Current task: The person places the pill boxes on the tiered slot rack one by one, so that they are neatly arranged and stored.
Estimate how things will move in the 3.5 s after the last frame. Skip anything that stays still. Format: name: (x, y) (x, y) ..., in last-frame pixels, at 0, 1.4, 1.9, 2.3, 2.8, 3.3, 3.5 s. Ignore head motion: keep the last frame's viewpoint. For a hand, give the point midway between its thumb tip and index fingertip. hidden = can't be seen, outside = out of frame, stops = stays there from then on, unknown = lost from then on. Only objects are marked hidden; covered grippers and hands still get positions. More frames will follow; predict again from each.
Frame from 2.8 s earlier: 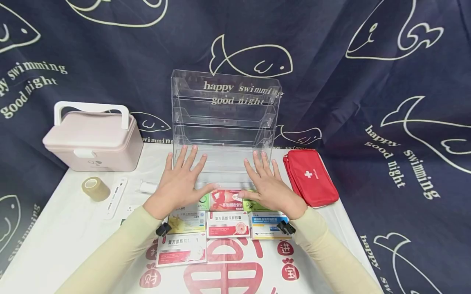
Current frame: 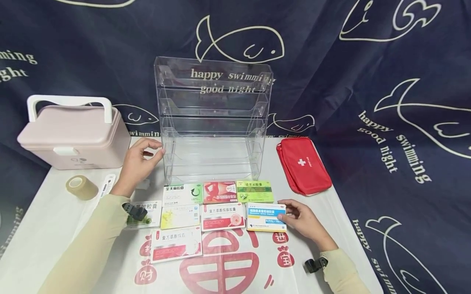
blue and white pill box: (266, 217) (267, 213) (267, 207) (266, 205) (257, 175) (214, 109) (205, 78)
right hand: (284, 211) (285, 211) (284, 208) (284, 206) (277, 171) (238, 99) (226, 68)

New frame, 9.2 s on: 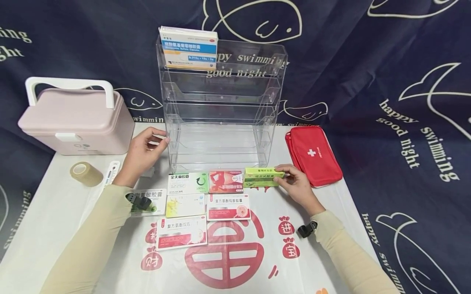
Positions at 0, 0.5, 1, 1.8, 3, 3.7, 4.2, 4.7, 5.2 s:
lime green pill box: (263, 177) (265, 175) (266, 175) (265, 165) (247, 67) (255, 37) (259, 35) (257, 52) (257, 52)
right hand: (280, 176) (283, 176) (283, 176) (285, 164) (273, 56) (279, 28) (282, 26) (277, 41) (277, 42)

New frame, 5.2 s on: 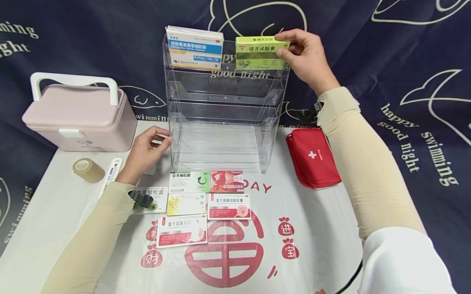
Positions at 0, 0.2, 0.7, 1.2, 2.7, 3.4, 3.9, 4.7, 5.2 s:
right hand: (281, 44) (281, 44) (281, 45) (283, 47) (298, 80) (250, 200) (250, 204) (251, 197) (252, 196)

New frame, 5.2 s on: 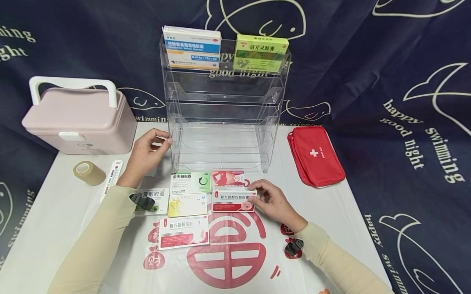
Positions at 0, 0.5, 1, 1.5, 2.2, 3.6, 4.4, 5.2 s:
white and red capsule box: (234, 200) (233, 200) (234, 198) (234, 197) (231, 178) (203, 64) (196, 74) (193, 83)
right hand: (253, 196) (253, 199) (252, 197) (252, 197) (251, 173) (225, 56) (216, 64) (212, 74)

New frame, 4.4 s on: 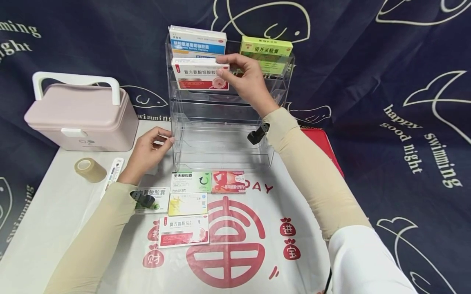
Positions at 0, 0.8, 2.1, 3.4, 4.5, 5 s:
white and red capsule box: (201, 74) (197, 83) stops
right hand: (222, 65) (217, 74) (219, 78) (246, 181) (246, 185) (246, 187)

